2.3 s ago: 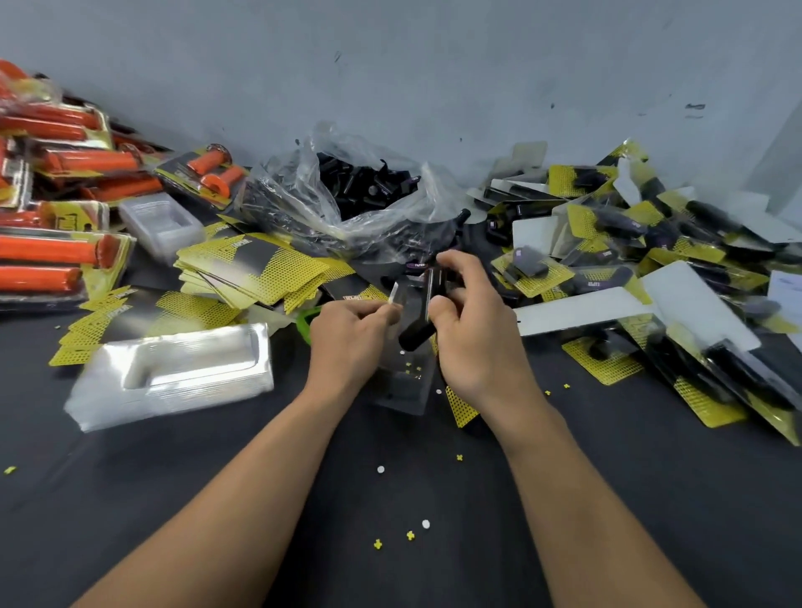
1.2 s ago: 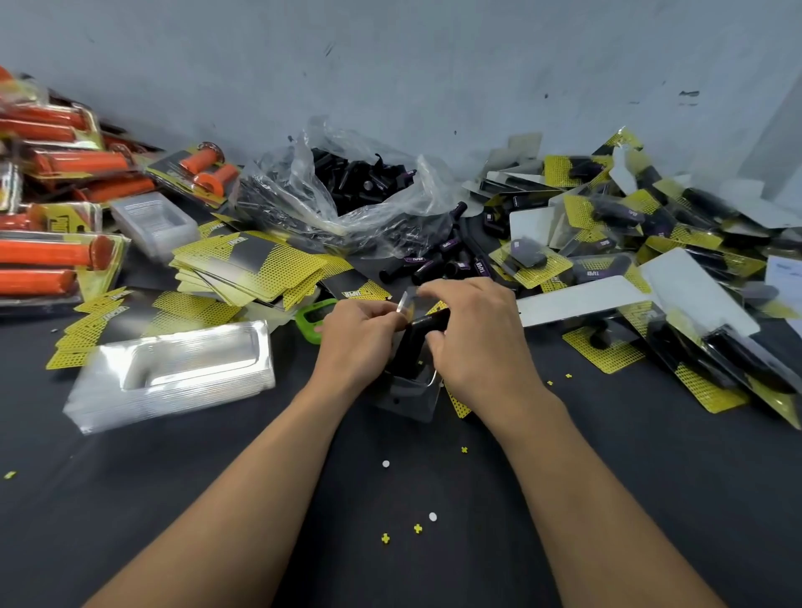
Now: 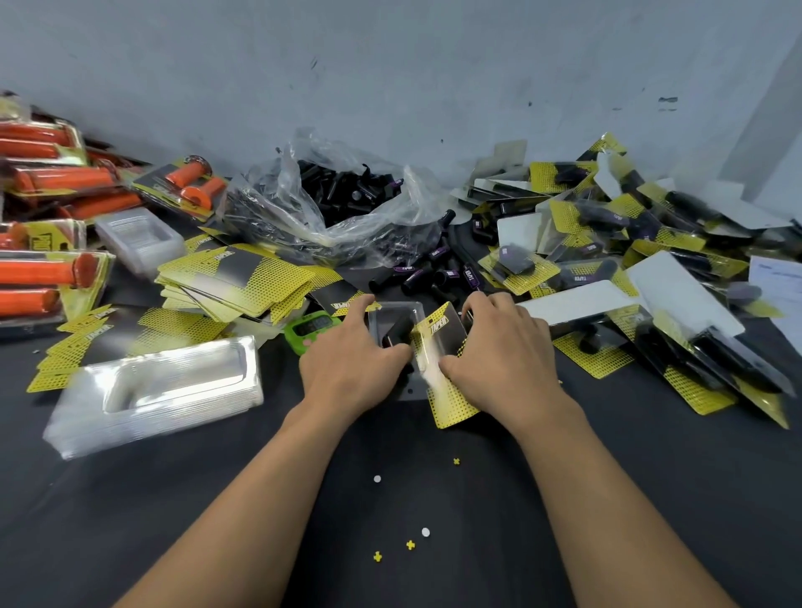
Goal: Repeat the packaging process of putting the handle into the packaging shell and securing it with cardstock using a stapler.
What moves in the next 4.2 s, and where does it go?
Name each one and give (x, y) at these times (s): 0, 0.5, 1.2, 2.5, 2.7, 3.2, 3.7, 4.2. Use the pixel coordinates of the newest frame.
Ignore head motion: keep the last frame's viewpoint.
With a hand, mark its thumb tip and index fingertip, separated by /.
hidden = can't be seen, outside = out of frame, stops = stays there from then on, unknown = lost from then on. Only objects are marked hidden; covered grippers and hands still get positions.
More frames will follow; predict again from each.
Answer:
black angled handle: (399, 332) (387, 327) hidden (392, 331) (391, 331) (386, 329) (387, 327) (391, 307)
clear plastic blister shell: (399, 349) (400, 344) (406, 369) (393, 329) (392, 328) (389, 327) (391, 328) (395, 313)
yellow and black backing card: (444, 364) (456, 347) (415, 340) (412, 391) (418, 386) (418, 390) (424, 400) (411, 405)
left hand: (401, 339)/(371, 289) (372, 322)/(353, 289) (363, 327)/(354, 320) (354, 362)/(354, 335) (355, 355)/(345, 326) (358, 357)/(343, 324) (379, 359)/(342, 311) (370, 359)/(373, 346)
right hand: (443, 351)/(463, 310) (458, 324)/(458, 323) (426, 335)/(425, 329) (417, 403)/(418, 399) (431, 398)/(431, 395) (440, 398)/(429, 399) (433, 398)/(424, 399) (439, 361)/(414, 365)

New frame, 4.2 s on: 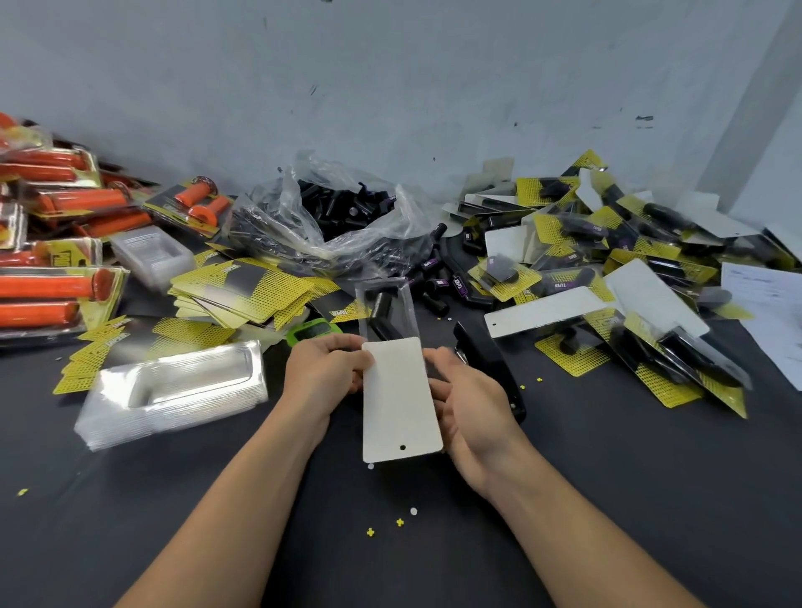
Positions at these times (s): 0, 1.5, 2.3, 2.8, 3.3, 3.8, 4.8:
black angled handle: (383, 313) (448, 332) (375, 331) (372, 335) (366, 332) (364, 336) (349, 319)
clear plastic blister shell: (387, 318) (442, 328) (375, 348) (375, 350) (369, 344) (367, 341) (351, 323)
yellow and black backing card: (400, 399) (433, 332) (375, 346) (378, 344) (371, 339) (367, 335) (356, 313)
black stapler: (493, 370) (493, 370) (493, 370) (493, 370) (493, 370) (466, 358) (417, 380)
left hand: (365, 361)/(368, 349) (380, 312)/(355, 291) (378, 323)/(399, 307) (381, 331)/(395, 324) (372, 317)/(373, 316) (373, 323)/(372, 318) (339, 300)/(357, 295)
right hand: (427, 361)/(405, 365) (409, 367)/(435, 402) (393, 395)/(392, 395) (403, 376)/(399, 381) (430, 347)/(424, 356) (452, 336)/(464, 360) (398, 418)/(401, 364)

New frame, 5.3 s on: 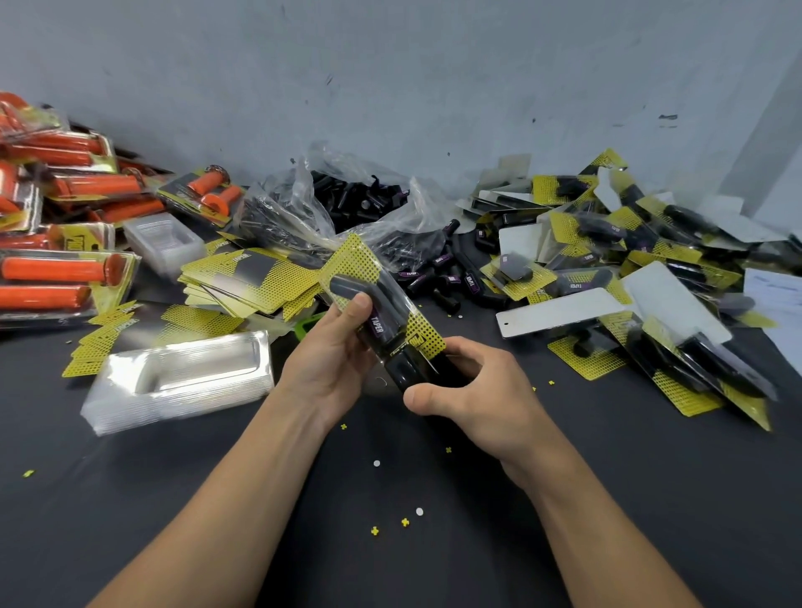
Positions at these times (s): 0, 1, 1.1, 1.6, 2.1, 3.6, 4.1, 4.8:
black angled handle: (376, 313) (365, 317) (362, 316) (387, 327) (385, 362) (390, 328) (410, 342) (615, 306)
clear plastic blister shell: (378, 321) (367, 322) (362, 323) (387, 336) (388, 369) (395, 331) (415, 342) (606, 310)
yellow and black backing card: (381, 305) (371, 312) (366, 318) (389, 328) (393, 367) (396, 321) (418, 345) (602, 312)
black stapler: (426, 374) (448, 385) (481, 382) (506, 372) stops
left hand: (377, 299)/(388, 288) (367, 298)/(374, 291) (359, 299)/(370, 294) (392, 315)/(408, 314) (368, 300)/(379, 288) (378, 339)/(394, 307) (397, 345)/(409, 330) (378, 335)/(395, 328)
right hand: (406, 401)/(414, 359) (419, 377)/(419, 363) (446, 347)/(447, 357) (423, 362)/(425, 348) (420, 397)/(412, 389) (421, 372)/(413, 376) (404, 389)/(410, 390) (403, 352)/(399, 379)

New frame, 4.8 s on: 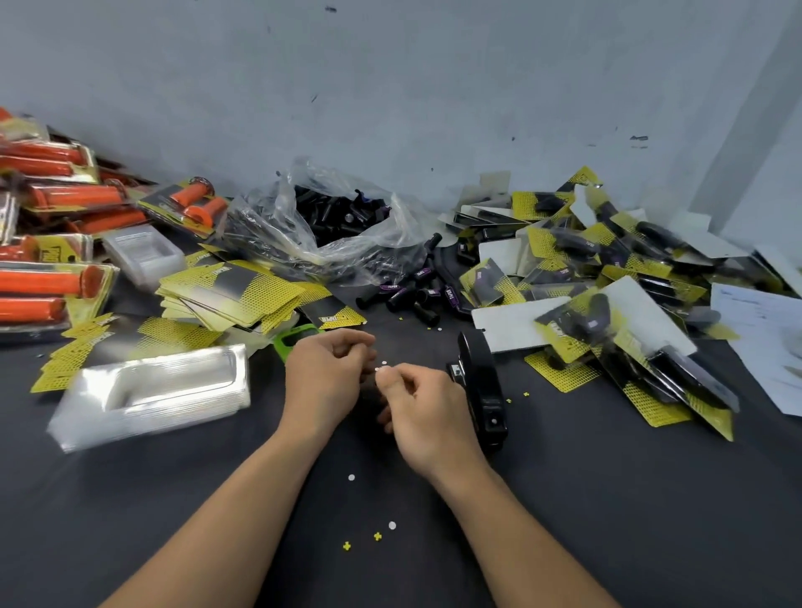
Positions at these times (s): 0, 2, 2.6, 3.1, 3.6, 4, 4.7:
stack of clear blister shells: (153, 396) (153, 396) (165, 391) (174, 388) stops
clear plastic blister shell: hidden hidden hidden (154, 357) (362, 279) (334, 330) (335, 339)
left hand: (357, 348)/(374, 341) (336, 344)/(343, 341) unknown
right hand: (380, 365)/(377, 392) (329, 354)/(308, 331) unknown

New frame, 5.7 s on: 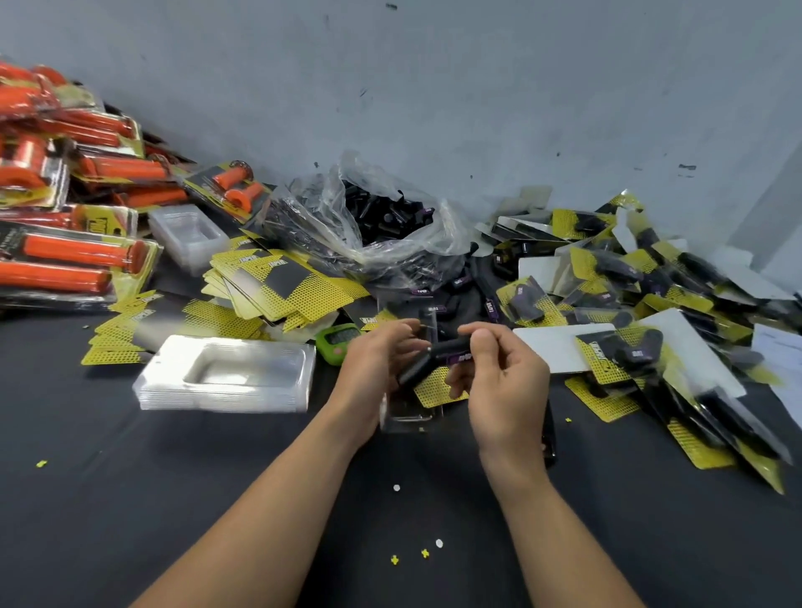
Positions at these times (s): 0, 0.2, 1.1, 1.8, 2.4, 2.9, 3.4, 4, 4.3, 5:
clear plastic blister shell: (409, 364) (414, 373) (413, 375) (415, 385) (424, 396) (433, 367) (450, 340) (462, 325) (446, 323) (379, 326)
black angled handle: (435, 356) (428, 380) (405, 389) (409, 393) (412, 406) (429, 361) (454, 333) (463, 321) (436, 329) (385, 320)
left hand: (407, 327)/(423, 324) (420, 334)/(439, 338) (417, 353)/(425, 337) (425, 370)/(435, 332) (444, 389)/(438, 327) (435, 386)/(437, 333) (429, 331)/(425, 311) (449, 398)/(466, 309) (437, 348)/(438, 310) (375, 297)/(419, 310)
right hand: (481, 332)/(457, 334) (446, 336)/(448, 337) (448, 353)/(442, 341) (407, 378)/(429, 348) (433, 357)/(429, 352) (452, 350)/(455, 335) (454, 348)/(489, 349) (478, 332)/(496, 343) (475, 332)/(464, 340) (426, 388)/(431, 377)

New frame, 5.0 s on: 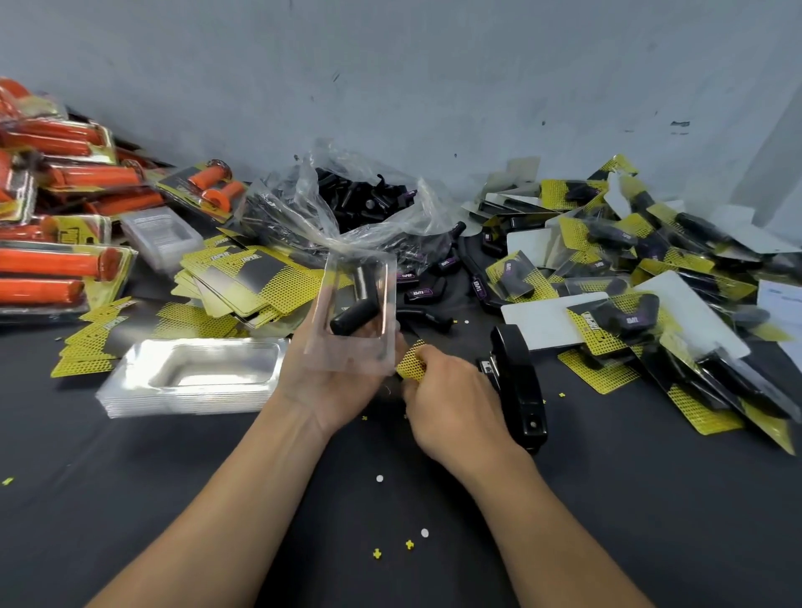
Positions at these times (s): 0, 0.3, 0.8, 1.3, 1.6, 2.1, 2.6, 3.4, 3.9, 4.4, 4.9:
clear plastic blister shell: (353, 312) (347, 311) (348, 301) (354, 312) (360, 314) (370, 316) (366, 312) (362, 312) (368, 304) (382, 296) (393, 298)
black angled handle: (358, 305) (348, 304) (352, 308) (362, 315) (363, 315) (372, 316) (367, 312) (362, 311) (368, 302) (386, 298) (394, 301)
yellow and black backing card: (411, 364) (429, 297) (430, 342) (419, 375) (435, 353) (415, 378) (393, 404) (388, 405) (404, 396) (417, 400) (416, 399)
left hand: (345, 281)/(394, 292) (326, 284)/(361, 287) (327, 293)/(361, 299) (335, 300)/(373, 308) (334, 298)/(375, 305) (343, 299)/(381, 311) (341, 303)/(379, 314) (357, 305)/(386, 309) (341, 300)/(379, 310) (368, 318)/(367, 307) (368, 326)/(363, 309)
right hand: (410, 373)/(416, 361) (474, 330)/(455, 319) (484, 295)/(486, 282) (409, 358)/(403, 313) (435, 335)/(426, 326) unknown

